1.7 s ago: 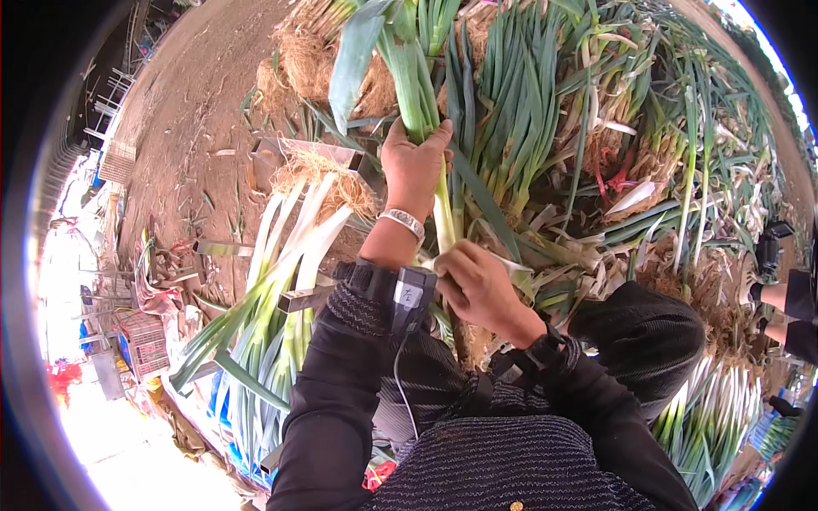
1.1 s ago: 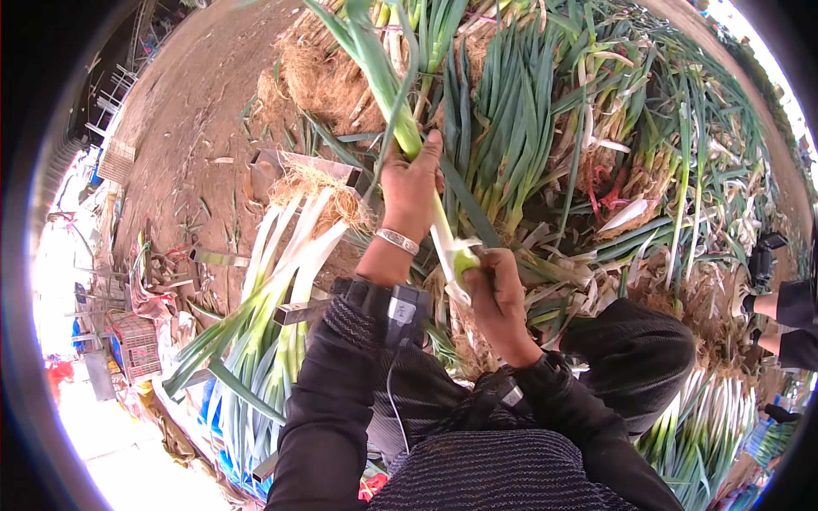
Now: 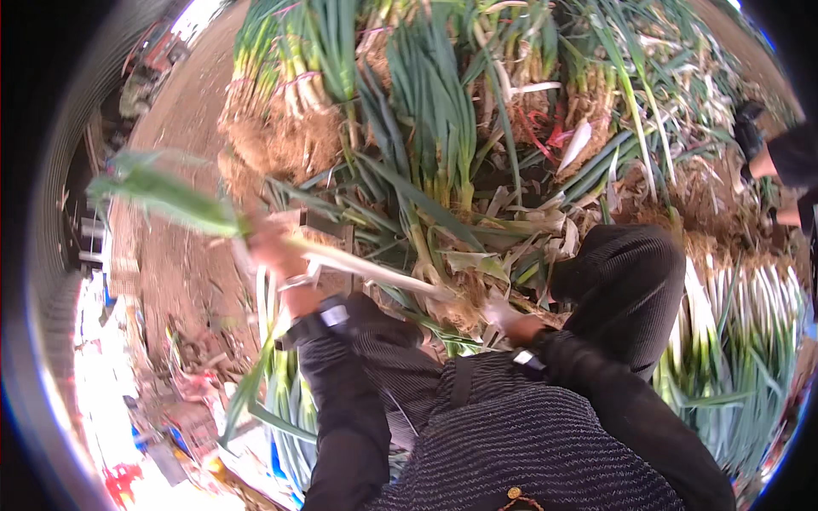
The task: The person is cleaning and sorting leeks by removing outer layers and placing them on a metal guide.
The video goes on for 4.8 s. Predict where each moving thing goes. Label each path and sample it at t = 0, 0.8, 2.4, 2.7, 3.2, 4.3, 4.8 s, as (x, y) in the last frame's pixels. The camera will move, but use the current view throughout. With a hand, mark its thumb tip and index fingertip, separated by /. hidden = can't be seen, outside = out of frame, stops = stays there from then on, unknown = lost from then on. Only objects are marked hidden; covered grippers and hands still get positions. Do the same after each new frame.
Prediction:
leek with long white stalk and drooping leaves: (307, 250) (279, 247) (291, 222) (298, 230) (297, 237) (316, 226) (322, 239)
left hand: (254, 207)/(244, 217) (208, 226)/(219, 230) (234, 205)/(247, 203) (242, 207)/(251, 208) (246, 216)/(260, 218) (250, 214)/(256, 209) (238, 213)/(248, 216)
right hand: (486, 333)/(485, 321) (422, 269)/(414, 243) (422, 234)/(424, 230) (430, 236)/(429, 233) (428, 253)/(420, 246) (423, 234)/(427, 225) (425, 247)/(427, 241)

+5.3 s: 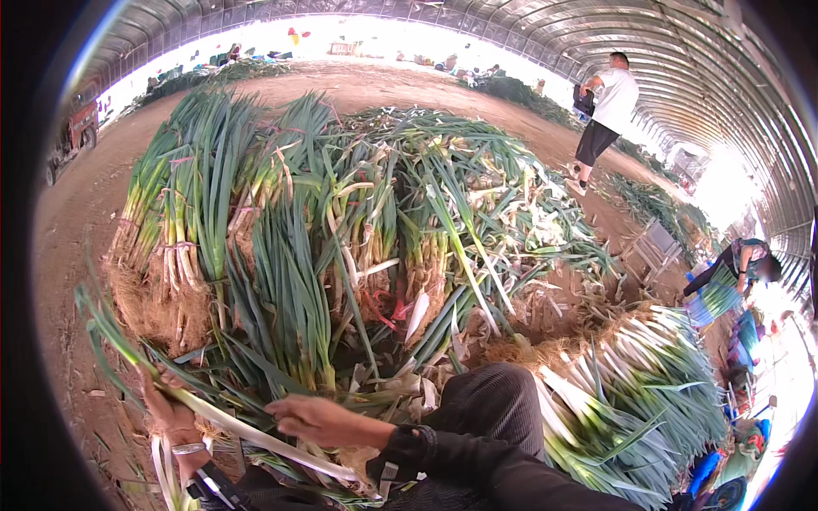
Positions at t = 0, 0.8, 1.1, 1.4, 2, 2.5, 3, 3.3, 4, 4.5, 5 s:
leek with long white stalk and drooping leaves: (215, 415) (216, 412) (213, 404) (203, 398) (208, 390) (211, 392) (213, 394) (205, 399) (199, 403) (204, 402) (209, 388)
left hand: (138, 365)/(152, 368) (150, 356)/(165, 349) (154, 354)/(168, 352) (150, 352)/(164, 352) (155, 342)/(172, 342) (157, 342)/(176, 335) (158, 341)/(178, 333) (149, 346)/(174, 330) (137, 352)/(162, 330) (138, 351)/(163, 331) (155, 352)/(151, 348)
right hand: (281, 420)/(270, 402) (256, 445)/(252, 432) (248, 436)/(240, 412) (234, 429)/(229, 405) (256, 430)/(248, 405) (248, 415)/(240, 403) (251, 410)/(237, 398) (257, 408)/(246, 398) (300, 463)/(282, 440) (288, 461)/(286, 444) (296, 467)/(297, 461)

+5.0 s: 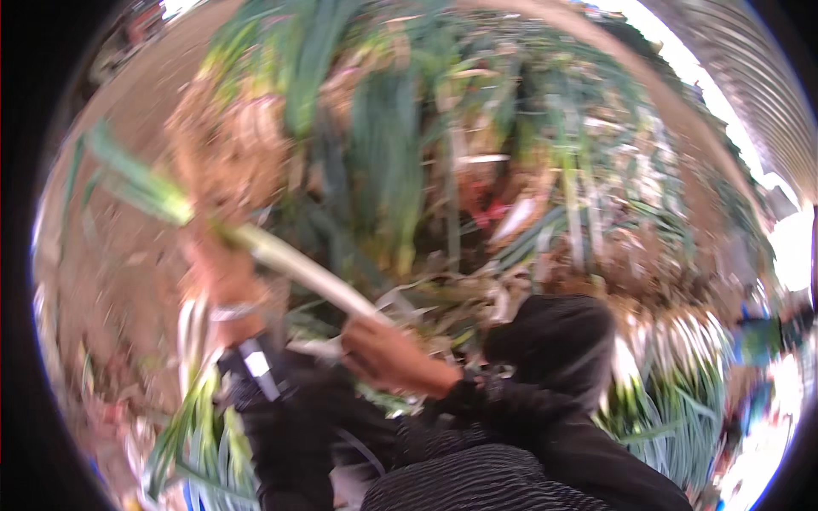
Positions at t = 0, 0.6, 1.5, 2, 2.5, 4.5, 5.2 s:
leek with long white stalk and drooping leaves: (268, 249) (291, 256) (281, 252) (258, 262) (266, 248) (262, 271) (259, 265)
left hand: (208, 204)/(204, 199) (233, 212)/(221, 181) (207, 195)/(199, 209) (183, 212)/(168, 235) (203, 202)/(200, 205) (201, 221)/(206, 225) (196, 221)/(201, 225)
right hand: (348, 358)/(351, 350) (398, 341)/(405, 333) (396, 327)/(397, 303) (392, 318)/(392, 295) (411, 319)/(415, 299) (390, 356)/(391, 347) (413, 329)/(413, 303)

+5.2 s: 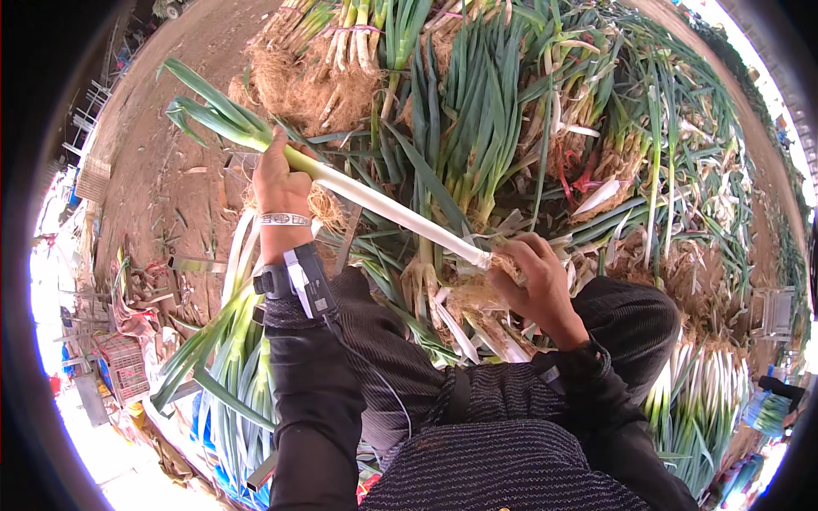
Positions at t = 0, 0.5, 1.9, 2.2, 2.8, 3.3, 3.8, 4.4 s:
leek with long white stalk and drooping leaves: (339, 183) (309, 178) (244, 297) (253, 282) (253, 282) hidden hidden hidden
thick leek with upright blue-green leaves: hidden (417, 226) (417, 226) (417, 226) (411, 219) (434, 226) (415, 215) (374, 186)
left hand: (279, 127)/(282, 132) (240, 121)/(246, 126) (249, 328)/(249, 319) (342, 137)/(346, 123) (364, 117)/(367, 121) (402, 143)/(404, 148) (398, 129)/(423, 133) (357, 115)/(385, 120)
right hand: (494, 276)/(499, 249) (480, 312)/(476, 292) (482, 284)/(487, 284) (445, 276)/(453, 276) (432, 289)/(439, 278) (505, 321)/(490, 296) (471, 283)/(469, 237) (477, 233)/(467, 213)

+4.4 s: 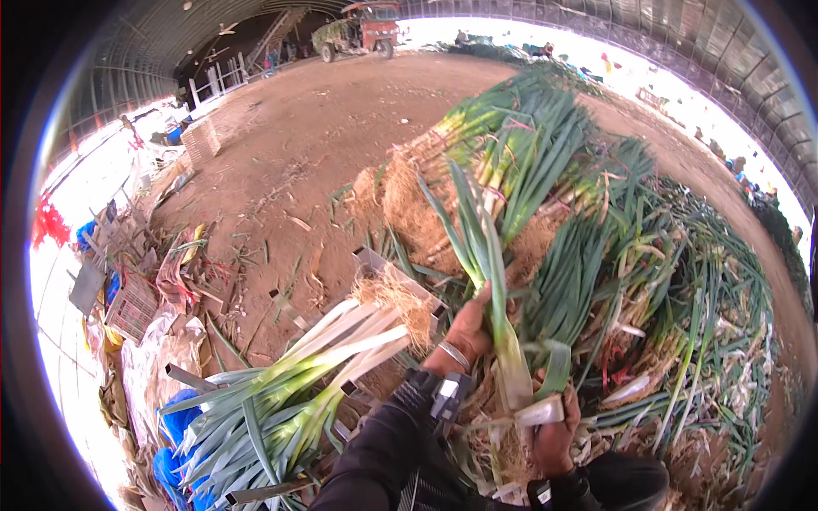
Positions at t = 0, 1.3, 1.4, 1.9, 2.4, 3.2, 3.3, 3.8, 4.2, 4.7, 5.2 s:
thick leek with upright blue-green leaves: (506, 345) (514, 337) (514, 340) (513, 337) (491, 320) (490, 334) (486, 333) (515, 334) (540, 343) (558, 348) (543, 355)
left hand: (488, 280)/(505, 292) (507, 281)/(515, 279) (506, 279)/(514, 279) (485, 269)/(487, 273) (468, 251)/(473, 256) (467, 266)/(471, 270) (467, 266)/(471, 270) (503, 265)/(511, 269) (535, 287)/(545, 293) (536, 272)/(519, 263) (545, 309)/(545, 314)
right hand: (546, 395)/(544, 380) (506, 381)/(517, 369) (502, 390)/(511, 379) (544, 429)/(547, 425) (549, 486)/(560, 464) (563, 494)/(566, 482) (573, 501)/(580, 488) (552, 418)/(556, 395) (541, 336)/(539, 323) (558, 342)/(559, 331) (560, 360)/(562, 353)

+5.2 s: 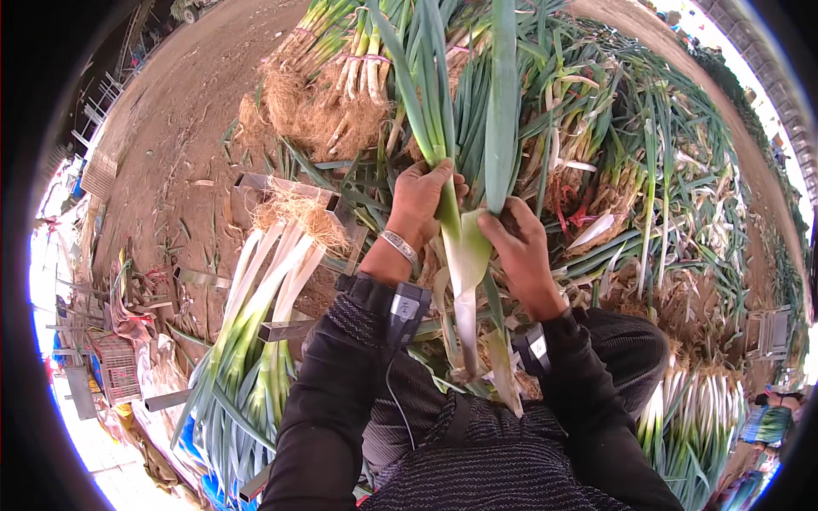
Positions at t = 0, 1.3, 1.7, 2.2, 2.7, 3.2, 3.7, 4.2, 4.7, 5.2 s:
thick leek with upright blue-green leaves: (451, 217) (385, 207) (394, 212) (392, 214) (383, 197) (366, 197) (364, 195) (346, 194) (364, 196) (366, 190)
left hand: (450, 159)/(453, 165) (357, 123)/(366, 131) (363, 121)/(373, 127) (357, 123)/(367, 127) (333, 115)/(366, 104) (304, 123)/(328, 109) (299, 124)/(324, 113) (279, 132)/(299, 120) (300, 126)/(320, 123) (308, 122)/(322, 121)
right hand: (484, 217)/(485, 207) (506, 355)/(512, 326) (451, 317)/(453, 306) (456, 314)/(452, 305) (472, 304)/(465, 299) (499, 278)/(492, 274) (517, 264)/(510, 267) (551, 334)/(525, 331) (485, 324)/(488, 299) (477, 317)/(483, 297)

